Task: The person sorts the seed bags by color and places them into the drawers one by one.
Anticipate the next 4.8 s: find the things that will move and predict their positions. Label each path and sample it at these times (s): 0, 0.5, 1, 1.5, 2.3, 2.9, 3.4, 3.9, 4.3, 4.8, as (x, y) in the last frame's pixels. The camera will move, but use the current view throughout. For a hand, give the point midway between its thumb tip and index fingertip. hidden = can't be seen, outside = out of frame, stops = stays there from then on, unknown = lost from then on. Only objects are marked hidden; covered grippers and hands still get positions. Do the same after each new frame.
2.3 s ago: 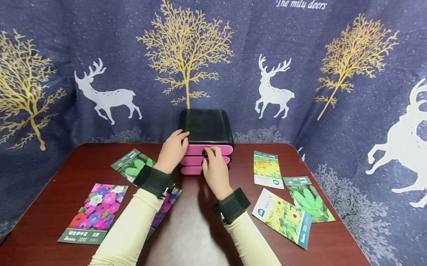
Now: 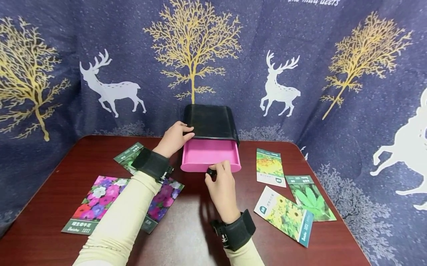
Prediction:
top pink drawer with black knob: (211, 157) (213, 161) (213, 165) (213, 165) (221, 163) stops
pink and purple petunia seed bag: (163, 201) (163, 201) (163, 201) (163, 201) (159, 199) (158, 201) (154, 196) (148, 175) (163, 176) (187, 198)
left hand: (193, 131) (192, 131) (192, 131) (182, 128) (153, 190) (143, 202) (139, 191) (131, 177) (143, 174) (169, 188)
right hand: (207, 172) (208, 183) (208, 191) (208, 191) (208, 191) (208, 190) (209, 191) (212, 192) (219, 185) (212, 166)

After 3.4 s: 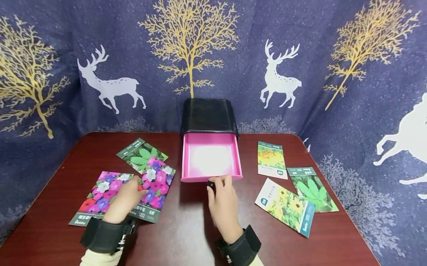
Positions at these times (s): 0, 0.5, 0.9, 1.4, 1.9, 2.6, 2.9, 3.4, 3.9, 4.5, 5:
pink and purple petunia seed bag: (151, 190) (143, 169) (156, 169) (181, 191) (189, 194) (196, 186) (197, 171) (205, 166) (206, 159) (207, 155) (207, 155)
left hand: (140, 185) (131, 172) (142, 169) (167, 182) (167, 181) (179, 181) (182, 171) (188, 165) (190, 161) (197, 160) (195, 164)
right hand: (208, 185) (211, 186) (216, 179) (209, 160) (206, 166) (213, 151) (214, 159) (219, 157) (216, 159) (214, 160) (212, 167)

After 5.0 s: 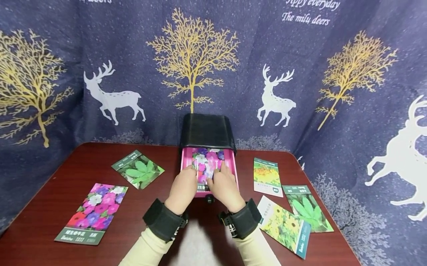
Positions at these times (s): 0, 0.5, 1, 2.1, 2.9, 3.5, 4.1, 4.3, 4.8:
pink and purple petunia seed bag: (93, 213) (93, 213) (93, 213) (102, 206) (107, 215) (113, 207) (147, 197) (158, 193) (187, 193)
left hand: (195, 177) (198, 177) (164, 172) (95, 201) (93, 199) (103, 193) (135, 177) (146, 175) (175, 173)
right hand: (211, 181) (211, 174) (210, 196) (205, 199) (205, 200) (205, 199) (206, 198) (207, 196) (200, 206)

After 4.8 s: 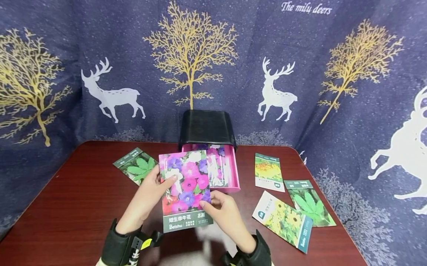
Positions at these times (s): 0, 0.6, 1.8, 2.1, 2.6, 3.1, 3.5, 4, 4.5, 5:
top pink drawer with black knob: (222, 169) (222, 169) (222, 169) (222, 169) (222, 169) (222, 169) (222, 169) (222, 169) (209, 173) (207, 170)
pink and purple petunia seed bag: (185, 190) (204, 183) (206, 173) (208, 169) (206, 166) stops
left hand: (174, 170) (178, 180) (189, 176) (194, 174) (195, 174) (200, 179) (190, 161) (182, 139) (187, 139) (186, 139)
right hand: (199, 203) (217, 198) (217, 183) (216, 177) (213, 176) (209, 178) (212, 174) (212, 198) (206, 199) (204, 197)

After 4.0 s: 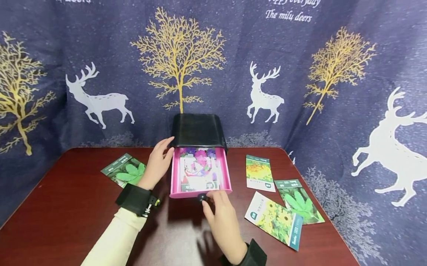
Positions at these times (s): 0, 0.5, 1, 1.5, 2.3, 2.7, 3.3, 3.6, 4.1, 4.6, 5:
top pink drawer with black knob: (200, 174) (200, 175) (199, 173) (198, 169) (198, 160) (198, 158) (198, 154) stops
middle pink drawer with black knob: hidden hidden hidden hidden (188, 167) (188, 167) (188, 167) (188, 167) (195, 165) (197, 170) (197, 172)
right hand: (204, 201) (197, 202) (196, 200) (195, 189) (195, 167) (194, 160) (194, 156) (198, 158) (197, 169) (197, 174) (198, 183)

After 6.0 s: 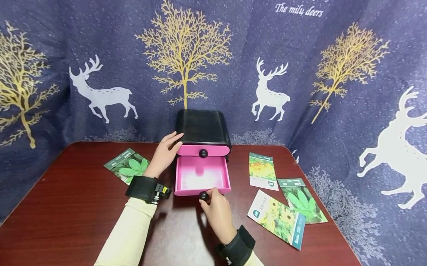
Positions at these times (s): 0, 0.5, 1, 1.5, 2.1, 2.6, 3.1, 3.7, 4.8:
white and yellow sunflower seed bag: (277, 219) (277, 219) (277, 219) (272, 218) (258, 221) (235, 215) (227, 209) (216, 198) (203, 188)
right hand: (203, 199) (211, 199) (261, 202) (267, 209) (262, 207) (244, 204) (237, 197) (230, 189) (220, 184)

